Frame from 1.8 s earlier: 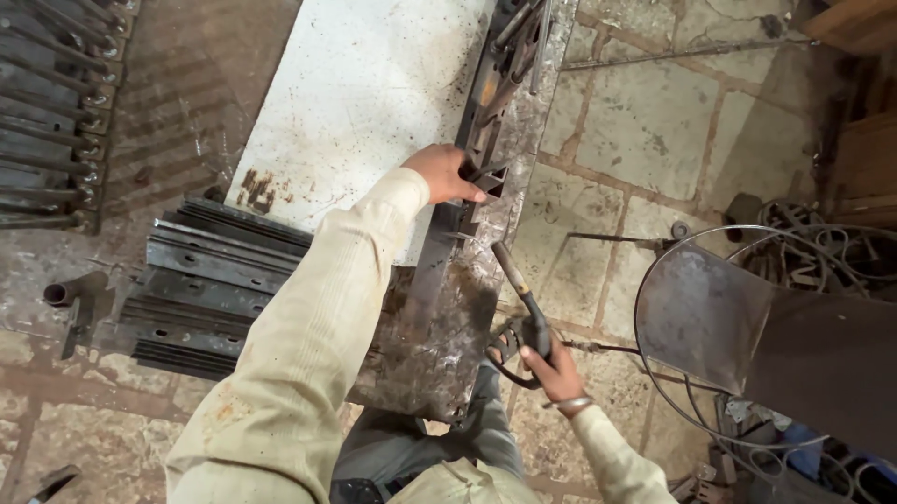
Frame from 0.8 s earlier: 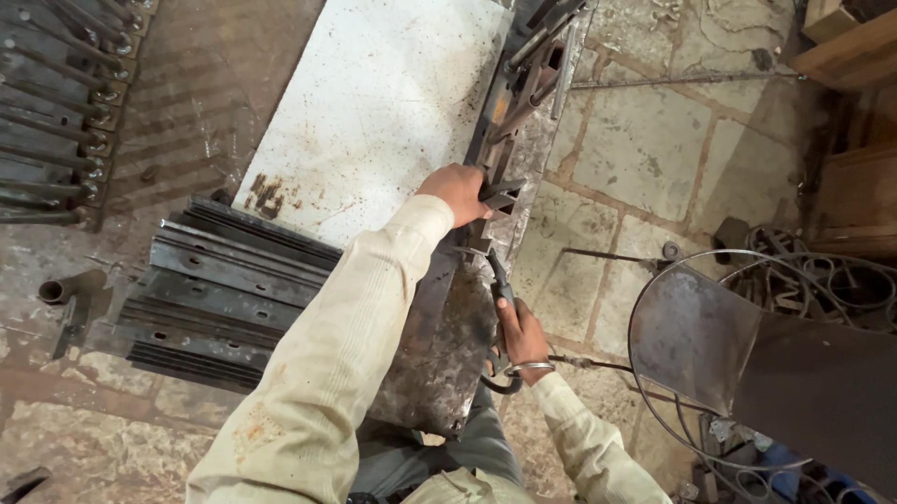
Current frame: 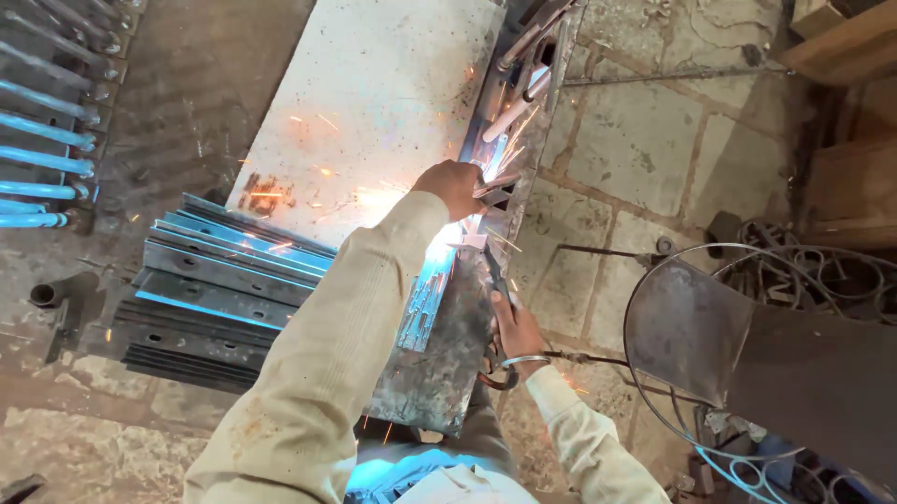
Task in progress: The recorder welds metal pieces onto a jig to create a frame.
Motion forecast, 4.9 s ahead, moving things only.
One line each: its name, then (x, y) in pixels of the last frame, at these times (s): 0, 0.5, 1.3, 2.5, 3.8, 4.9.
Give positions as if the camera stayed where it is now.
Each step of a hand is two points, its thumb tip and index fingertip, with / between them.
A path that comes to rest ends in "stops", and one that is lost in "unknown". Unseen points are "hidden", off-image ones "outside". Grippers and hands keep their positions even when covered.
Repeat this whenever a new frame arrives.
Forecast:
black welding torch with cable: (499, 286) (529, 297) (580, 348) (336, 251) (329, 269) (331, 270)
left hand: (484, 212)/(474, 187) (494, 198)/(479, 178) (462, 257)/(460, 270) (340, 228)/(326, 274) (340, 241)/(322, 281) (341, 242)/(320, 281)
right hand: (496, 296)/(493, 310) (529, 314)/(517, 311) (587, 388)/(578, 362) (310, 281)/(340, 275) (300, 288)/(328, 292) (300, 289)/(332, 290)

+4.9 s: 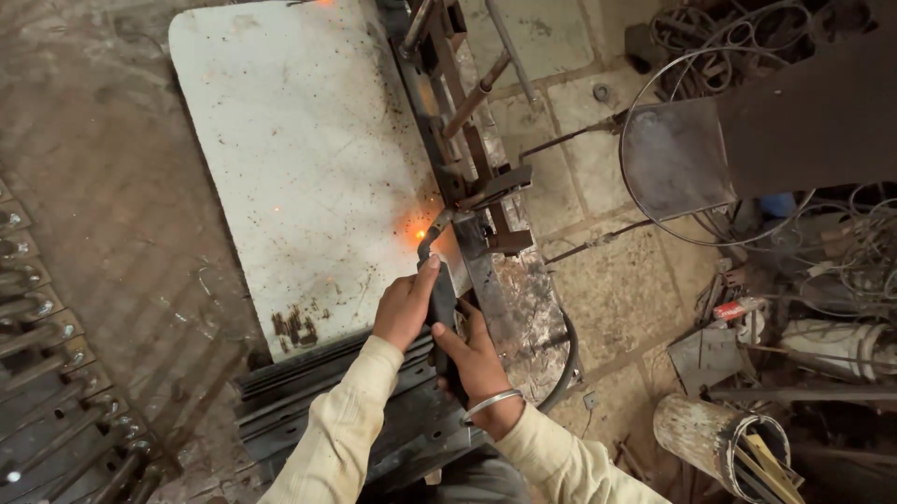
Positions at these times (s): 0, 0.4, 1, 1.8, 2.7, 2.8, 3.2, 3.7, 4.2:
left hand: (431, 260)/(431, 298) (430, 260)/(427, 296) (436, 260)/(415, 305) (428, 268)/(431, 301) (433, 265)/(441, 293) (440, 278)/(441, 269) (429, 266)/(441, 309) (428, 272)/(441, 290) (433, 266)/(449, 299)
right hand: (438, 327)/(452, 302) (439, 321)/(450, 300) (446, 319)/(451, 294) (452, 320)/(452, 297) (466, 314)/(460, 289) stops

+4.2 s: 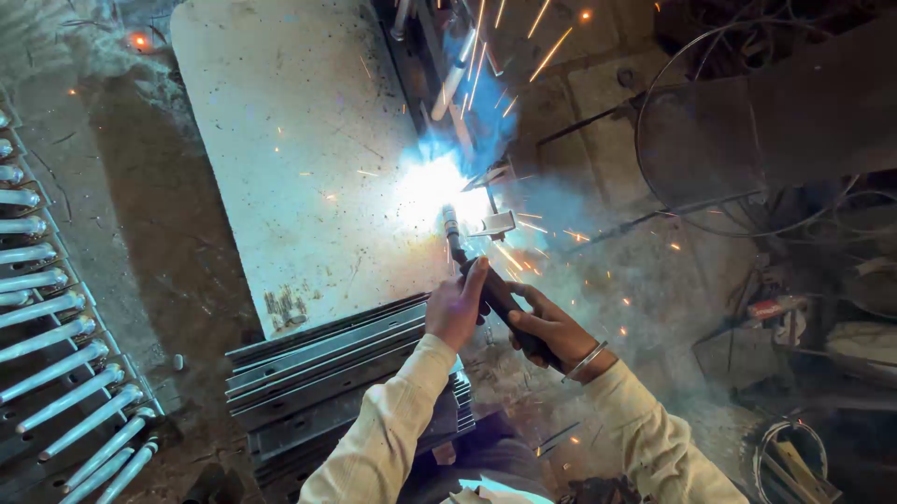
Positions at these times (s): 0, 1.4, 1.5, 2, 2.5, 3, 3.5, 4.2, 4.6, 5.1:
black welding torch with cable: (488, 283) (498, 276) (497, 277) (499, 275) (502, 272) (509, 271) (598, 271) (558, 215) (553, 202) (554, 197)
left hand: (483, 261)/(489, 298) (492, 258)/(498, 292) (493, 258)/(497, 279) (494, 264)/(484, 283) (495, 249)/(503, 287) (511, 259)/(503, 282) (562, 285)/(549, 297) (560, 247)/(538, 225) (568, 246)/(539, 214) (570, 244)/(538, 208)
right hand: (512, 313)/(504, 288) (521, 306)/(513, 280) (522, 307)/(514, 280) (523, 305)/(520, 277) (525, 301)/(520, 276) (540, 312)/(538, 269) (593, 303)/(596, 277) (563, 224)/(562, 239) (561, 211)/(553, 223) (562, 209)/(550, 210)

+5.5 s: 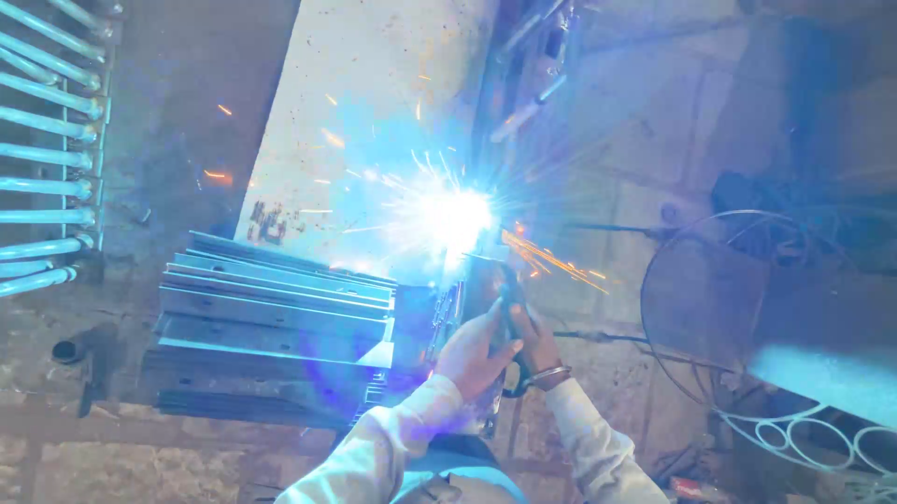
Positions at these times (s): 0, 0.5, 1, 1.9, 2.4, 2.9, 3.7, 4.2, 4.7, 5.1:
black welding torch with cable: (510, 297) (510, 300) (512, 298) (495, 303) (569, 324) (671, 276) hidden hidden hidden outside
left hand: (519, 345)/(499, 295) (516, 347)/(499, 294) (518, 346)/(497, 296) (509, 352)/(488, 311) (530, 380)/(494, 345) (488, 400)/(463, 388) (366, 173)/(350, 170) outside/(251, 34) outside outside
right hand: (516, 308)/(504, 307) (517, 309)/(502, 305) (519, 309)/(501, 324) (501, 309)/(489, 312) (580, 338)/(558, 346) (764, 337)/(644, 327) unknown

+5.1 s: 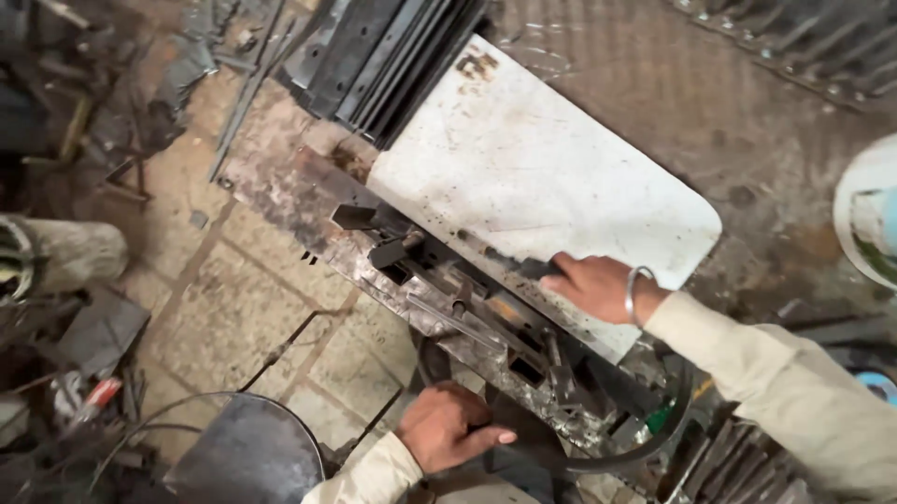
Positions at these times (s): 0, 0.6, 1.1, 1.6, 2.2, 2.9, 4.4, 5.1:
black welding torch with cable: (537, 269) (501, 280) (497, 278) (497, 276) (502, 274) (501, 274) (503, 265) (504, 263)
left hand: (507, 440)/(477, 437) (548, 427)/(519, 428) (554, 421)/(529, 426) (550, 424)/(522, 424) stops
right hand: (546, 276)/(563, 269) (517, 291)/(538, 274) (512, 290)/(535, 272) (512, 290)/(530, 263) (514, 285)/(540, 268) (510, 288)/(531, 260) (513, 279)/(531, 249) (513, 278)/(532, 258)

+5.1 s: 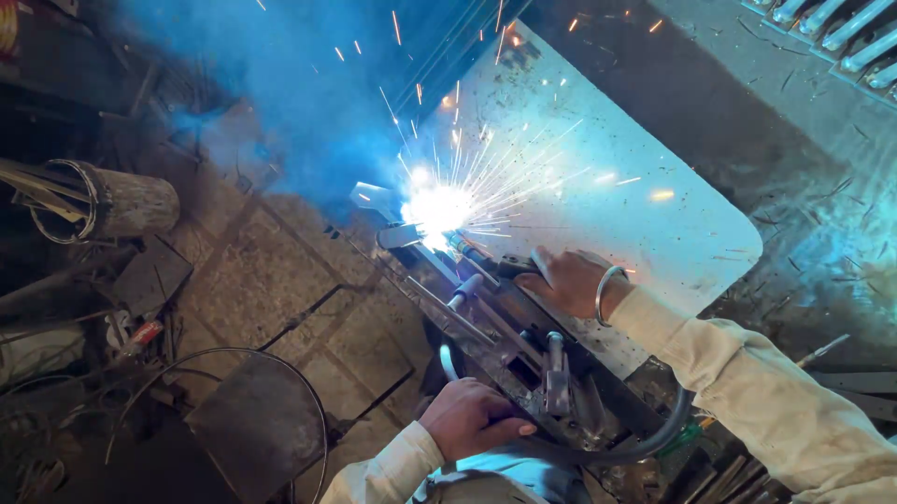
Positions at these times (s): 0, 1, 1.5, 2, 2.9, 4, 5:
black welding torch with cable: (514, 265) outside hidden hidden (709, 314) stops
steel T-handle clamp screw: (451, 308) (451, 308) (451, 308) (451, 308) (451, 308) (538, 303) (524, 298)
left hand: (527, 434)/(505, 428) (497, 361)/(484, 362) (476, 376)/(487, 354) (463, 360)/(477, 335) (381, 296)/(401, 269) (402, 248)/(425, 216) (409, 238)/(427, 205)
right hand: (520, 281)/(544, 264) outside unknown

